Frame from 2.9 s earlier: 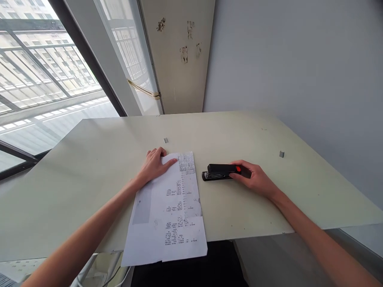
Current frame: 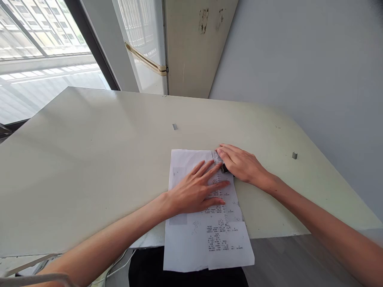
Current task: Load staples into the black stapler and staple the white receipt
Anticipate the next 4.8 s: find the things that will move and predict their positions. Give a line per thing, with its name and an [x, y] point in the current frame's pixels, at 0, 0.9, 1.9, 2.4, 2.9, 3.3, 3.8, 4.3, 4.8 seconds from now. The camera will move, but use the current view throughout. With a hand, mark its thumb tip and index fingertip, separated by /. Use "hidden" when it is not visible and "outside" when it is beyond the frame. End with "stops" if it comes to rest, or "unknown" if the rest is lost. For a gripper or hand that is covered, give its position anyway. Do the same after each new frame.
black stapler: [230, 168] [241, 165] [247, 160] [270, 142] [280, 139] [266, 144] [217, 152] [215, 150] [214, 150]
white paper receipt: [203, 209] [202, 209] [188, 206] [224, 184] [246, 171] [262, 161] stops
left hand: [226, 206]/[231, 185] [224, 200]/[231, 180] [176, 207]/[188, 178] [218, 179]/[224, 158] unknown
right hand: [221, 151]/[214, 155] [216, 155]/[211, 145] [245, 165]/[246, 158] [267, 143]/[262, 145] [274, 142]/[269, 142] [260, 148]/[257, 145] [214, 155]/[214, 150] [231, 142]/[223, 144] [228, 144]/[221, 149]

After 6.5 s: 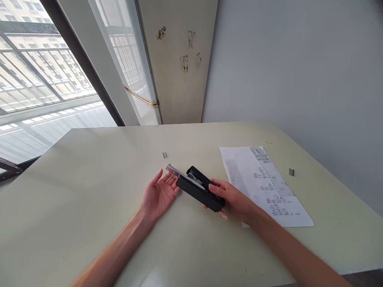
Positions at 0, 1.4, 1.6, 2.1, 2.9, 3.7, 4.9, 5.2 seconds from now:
black stapler: [201, 191] [179, 173] [156, 164] [151, 158] stops
white paper receipt: [261, 185] [261, 185] [261, 185] [261, 185] [261, 185] [261, 185] [261, 185] [244, 193]
long strip of staples: hidden [193, 211] [193, 211] [193, 211] [295, 180] stops
left hand: [165, 170]/[172, 170] [152, 173]/[149, 163] [142, 169]/[138, 164] [166, 178]/[168, 175] [167, 175]/[166, 168] [174, 181]/[173, 181] [157, 211]/[156, 221] [151, 221]/[153, 228]
right hand: [207, 184]/[203, 192] [183, 176]/[182, 169] [162, 167]/[161, 157] [192, 213]/[197, 207] [302, 181]/[300, 184] [292, 204]/[289, 196] [290, 211]/[282, 199] [285, 224]/[275, 211]

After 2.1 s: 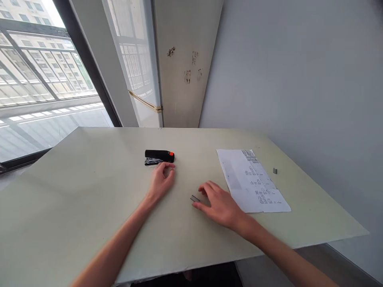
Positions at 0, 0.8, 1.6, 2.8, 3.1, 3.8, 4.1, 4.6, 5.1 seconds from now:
black stapler: [159, 157] [159, 157] [159, 157] [159, 157] [159, 157] [159, 157] [159, 157] [159, 152] [182, 154]
white paper receipt: [250, 179] [250, 179] [250, 179] [250, 179] [238, 184] [172, 209] [155, 210] stops
long strip of staples: [195, 199] [278, 176] stops
left hand: [173, 170]/[174, 168] [173, 168]/[172, 163] [180, 172]/[178, 173] [168, 193]/[165, 204] [164, 200]/[163, 210] [164, 206]/[162, 189] [145, 203]/[144, 187] [159, 154]/[152, 147] [183, 158]/[176, 151]
right hand: [195, 199]/[199, 194] [283, 176]/[283, 180] [275, 192]/[274, 187] [274, 198]/[268, 190] [269, 207]/[262, 198] [253, 218]/[242, 214] [255, 214]/[244, 213] [252, 211]/[242, 213] [241, 191]/[235, 194]

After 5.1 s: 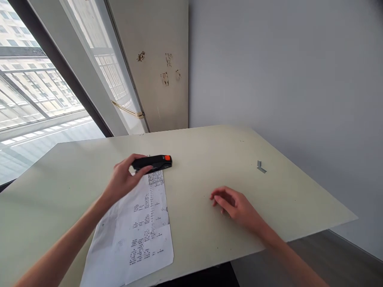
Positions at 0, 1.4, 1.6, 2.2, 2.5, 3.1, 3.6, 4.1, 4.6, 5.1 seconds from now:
black stapler: [152, 163] [196, 185] [195, 184] [197, 181] stops
short strip of staples: hidden [148, 157] [148, 157] [148, 157] [148, 157] [164, 160] [164, 170] [165, 171] [169, 177] [173, 183]
left hand: [151, 168]/[147, 161] [176, 194]/[176, 183] [182, 193]/[181, 185] [171, 190]/[169, 186] [154, 158]/[147, 157] [165, 162]/[161, 162] [163, 171]/[165, 171] [163, 172]/[168, 175] [167, 179]/[171, 176] [171, 188]/[177, 182]
right hand: [215, 195]/[212, 198] [201, 164]/[196, 166] [197, 168]/[194, 169] [194, 185]/[197, 180] stops

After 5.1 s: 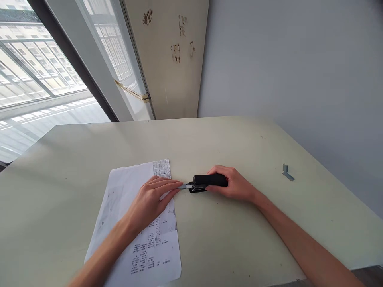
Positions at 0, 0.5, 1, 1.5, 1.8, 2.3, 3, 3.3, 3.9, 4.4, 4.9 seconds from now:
black stapler: [210, 183] [211, 183] [210, 191] [205, 200] [204, 201] [203, 195] [205, 194] [206, 192] [204, 196] [196, 198] [194, 197]
white paper receipt: [138, 222] [138, 222] [138, 222] [138, 222] [138, 222] [136, 224] [150, 235] [171, 239] [177, 253] [173, 256] [173, 253]
short strip of staples: [183, 187] [183, 189] [188, 202] hidden hidden hidden hidden hidden hidden hidden hidden
left hand: [179, 191]/[187, 185] [175, 192]/[180, 190] [186, 205]/[188, 203] [192, 214]/[187, 201] [192, 210]/[186, 203] [157, 166]/[154, 167] [161, 168]/[160, 173] [168, 172]/[169, 174] [179, 231]/[189, 210] [181, 239]/[191, 217] unknown
right hand: [206, 189]/[209, 183] [207, 190]/[208, 182] [208, 198]/[207, 189] [201, 209]/[201, 200] [200, 209]/[201, 200] [201, 203]/[201, 193] [201, 202]/[203, 193] [200, 202]/[203, 192] [197, 181]/[196, 180] [181, 183]/[179, 185] [182, 183]/[178, 184]

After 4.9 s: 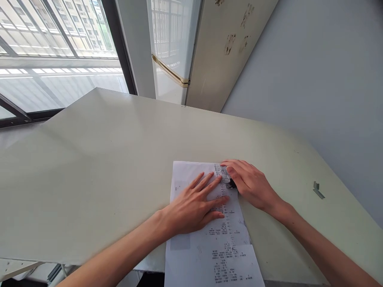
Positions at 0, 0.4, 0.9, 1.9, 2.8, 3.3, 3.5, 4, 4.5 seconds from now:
black stapler: [239, 183] [237, 184] [236, 184] [238, 183] [237, 184] [246, 182] [245, 181] [247, 184] [245, 182]
white paper receipt: [209, 228] [208, 224] [208, 224] [208, 223] [209, 224] [209, 221] [210, 222] [206, 231] [183, 222]
right hand: [230, 168]/[218, 168] [228, 169]/[218, 169] [226, 170]/[218, 168] [232, 166]/[221, 166] [228, 168]/[219, 166] [223, 171]/[216, 159] [222, 170]/[214, 159] [244, 180]/[233, 173] [248, 183]/[242, 175]

